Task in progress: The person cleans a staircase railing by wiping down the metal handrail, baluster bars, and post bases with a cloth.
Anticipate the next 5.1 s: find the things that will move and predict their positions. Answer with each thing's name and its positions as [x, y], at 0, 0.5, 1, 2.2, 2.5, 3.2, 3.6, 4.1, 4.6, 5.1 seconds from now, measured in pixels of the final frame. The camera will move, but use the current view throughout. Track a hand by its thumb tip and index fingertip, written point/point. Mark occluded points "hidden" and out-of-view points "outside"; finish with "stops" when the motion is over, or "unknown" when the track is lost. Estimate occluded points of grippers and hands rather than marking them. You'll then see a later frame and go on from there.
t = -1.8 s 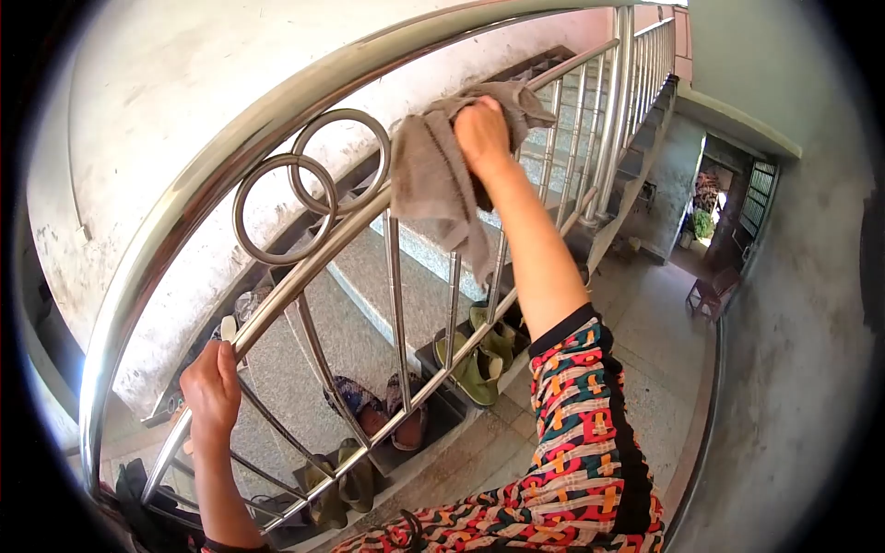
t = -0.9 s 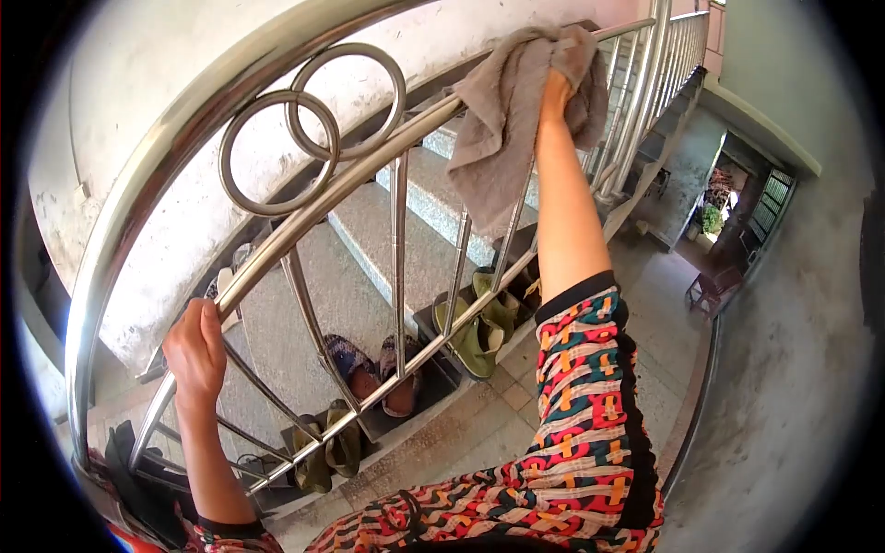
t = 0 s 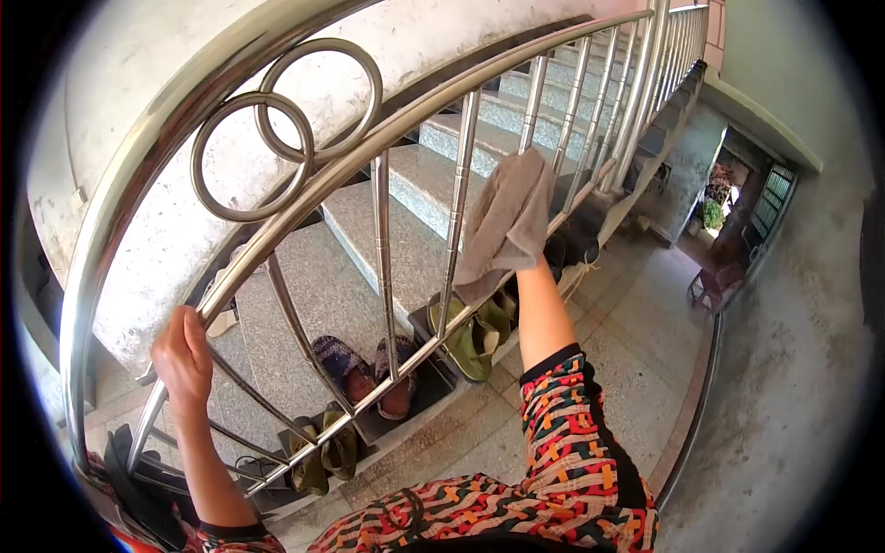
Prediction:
gray-brown cleaning cloth: [509, 218] [492, 286] [506, 218] [444, 314] [443, 343] [448, 330] [395, 244] [400, 290] [402, 354] [408, 380]
right hand: [508, 193]/[541, 165] [480, 276]/[523, 239] [494, 206]/[523, 158] [430, 286]/[429, 269] [423, 326]/[423, 314] [433, 326]/[429, 311] [362, 228]/[360, 217] [377, 288]/[376, 282] [387, 359]/[388, 358] [380, 371]/[383, 373]

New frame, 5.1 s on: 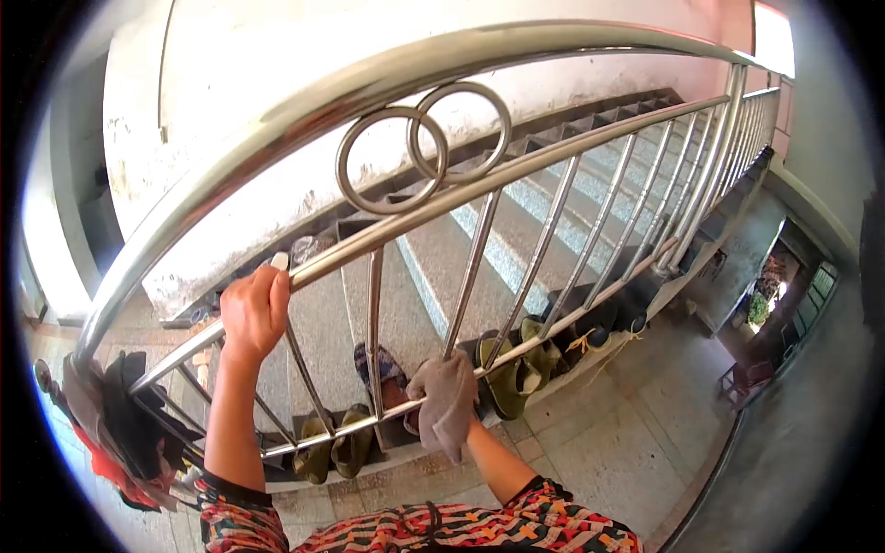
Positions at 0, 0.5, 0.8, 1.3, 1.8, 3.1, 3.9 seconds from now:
gray-brown cleaning cloth: [447, 398] [561, 251] [505, 195] [531, 193] [516, 165] [486, 89] [549, 91]
left hand: [281, 275]/[276, 288] [282, 274]/[275, 290] [282, 277]/[277, 289] [283, 277]/[276, 291] [282, 277]/[275, 291] [284, 278]/[276, 293] [336, 259]/[333, 251]
right hand: [424, 384]/[425, 386] [538, 210]/[537, 190] [503, 123]/[509, 93] [545, 141]/[556, 114] [516, 101]/[529, 69] [511, 13]/outside [600, 25]/[599, 9]

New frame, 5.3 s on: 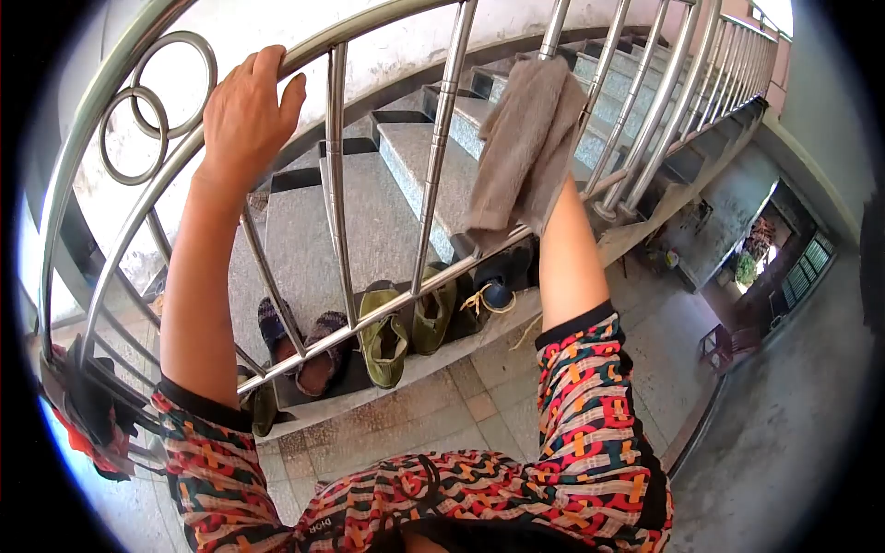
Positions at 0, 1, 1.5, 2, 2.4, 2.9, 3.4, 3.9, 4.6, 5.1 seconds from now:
gray-brown cleaning cloth: [528, 145] [511, 248] [611, 60] [605, 70] [580, 135] [544, 219] [567, 213] [632, 80] [621, 127] [596, 182]
left hand: [295, 75]/[279, 53] [284, 89]/[278, 54] [282, 87]/[279, 53] [281, 80]/[279, 50] [278, 81]/[278, 44] [275, 86]/[275, 45] [273, 88]/[271, 51] [276, 81]/[278, 47] [269, 80]/[267, 52] [273, 87]/[271, 50]
right hand: [509, 86]/[509, 79] [504, 199]/[505, 196] [607, 41]/[612, 42] [597, 65]/[601, 67] [576, 87]/[577, 91] [540, 173]/[538, 178] [558, 171]/[555, 178] [637, 28]/[642, 37] [620, 77]/[627, 79] [596, 131]/[600, 134]

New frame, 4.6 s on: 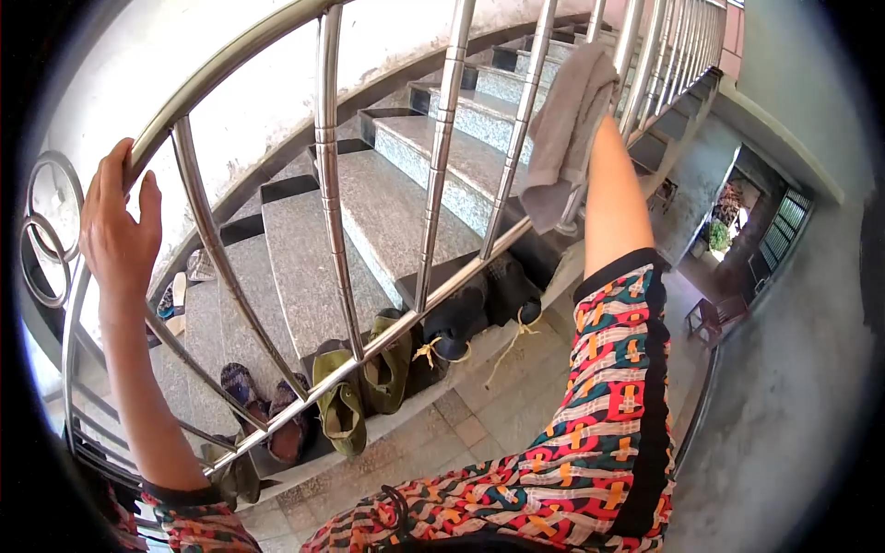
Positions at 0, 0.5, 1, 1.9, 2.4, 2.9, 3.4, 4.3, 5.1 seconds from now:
gray-brown cleaning cloth: [570, 127] [548, 196] [553, 197] [470, 77] [477, 73] [473, 87] [452, 187] [461, 296] [548, 185]
left hand: [134, 174]/[125, 142] [138, 182]/[127, 140] [139, 179]/[128, 138] [134, 194]/[119, 148] [134, 190]/[123, 142] [138, 190]/[126, 145] [140, 181]/[129, 139] stops
right hand: [561, 69]/[571, 70] [540, 137]/[546, 140] [550, 118]/[541, 119] outside outside outside [460, 99]/[448, 99] [441, 233]/[439, 248] [551, 140]/[554, 147]

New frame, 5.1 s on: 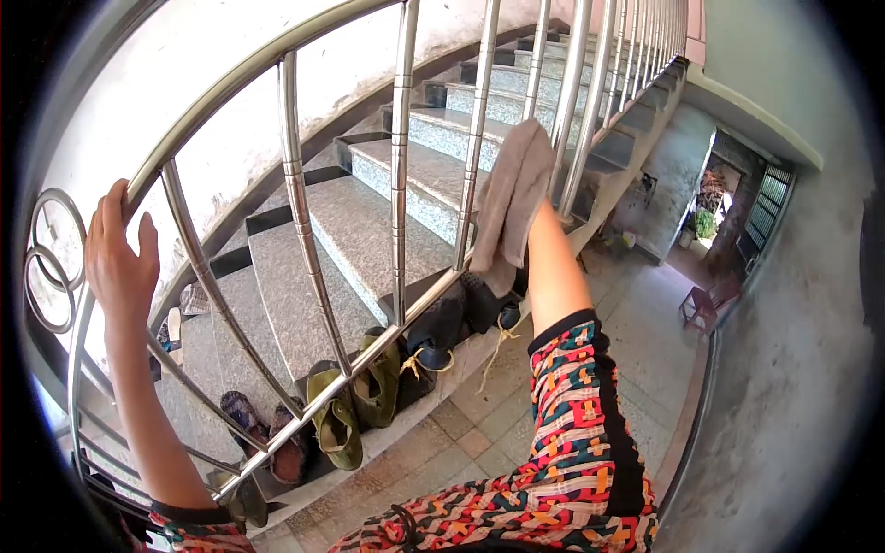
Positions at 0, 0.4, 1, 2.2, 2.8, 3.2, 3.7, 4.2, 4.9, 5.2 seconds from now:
gray-brown cleaning cloth: [513, 194] [507, 235] [322, 58] [254, 92] [280, 138] [436, 44] [340, 98] [197, 168] [148, 209] [318, 102]
left hand: [131, 216]/[121, 182] [134, 219]/[123, 185] [125, 236]/[112, 197] [125, 235]/[109, 200] [134, 235]/[117, 192] [134, 232]/[116, 190] [131, 239]/[114, 196] [88, 344]/[70, 325] [67, 357]/[73, 350] [70, 361]/[74, 353]
right hand: [512, 150]/[515, 156] [501, 173]/[505, 176] outside [202, 47]/[214, 25] [325, 26]/[323, 11] outside outside [170, 119]/[174, 113] [146, 160]/[150, 158] outside

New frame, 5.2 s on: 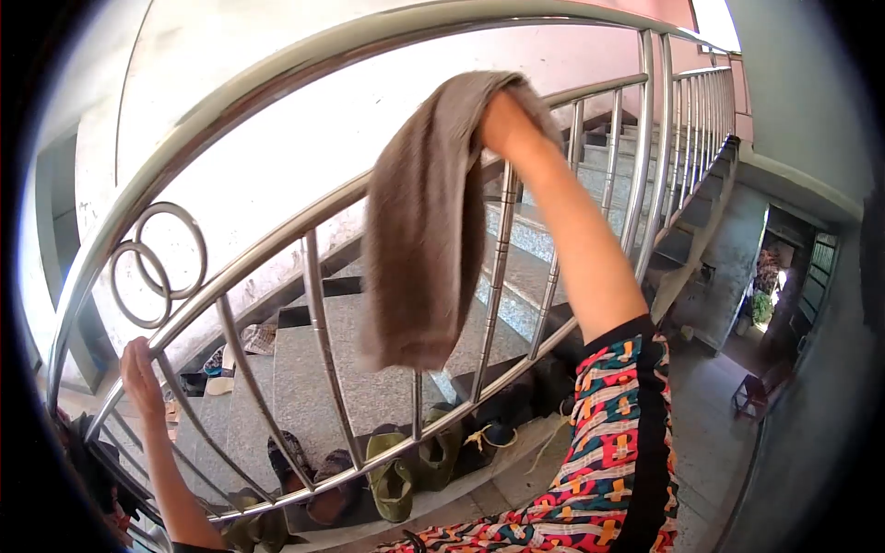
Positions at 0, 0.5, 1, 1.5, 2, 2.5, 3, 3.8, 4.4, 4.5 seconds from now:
gray-brown cleaning cloth: [431, 200] [551, 133] [601, 167] [583, 281] [553, 366] [552, 363] [553, 364] [553, 368] [587, 392] [580, 393]
left hand: [137, 349]/[143, 345] [134, 349]/[139, 343] [138, 349]/[142, 342] [134, 343]/[139, 335] [127, 342]/[131, 331] [125, 349]/[122, 331] stops
right hand: [471, 106]/[464, 96] [569, 79]/[572, 71] [583, 93]/[582, 89] [582, 193]/[560, 204] [561, 296]/[543, 317] [553, 303]/[554, 303] [544, 320]/[540, 326] [542, 329]/[541, 328] [568, 348]/[579, 337] [572, 343]/[574, 333]

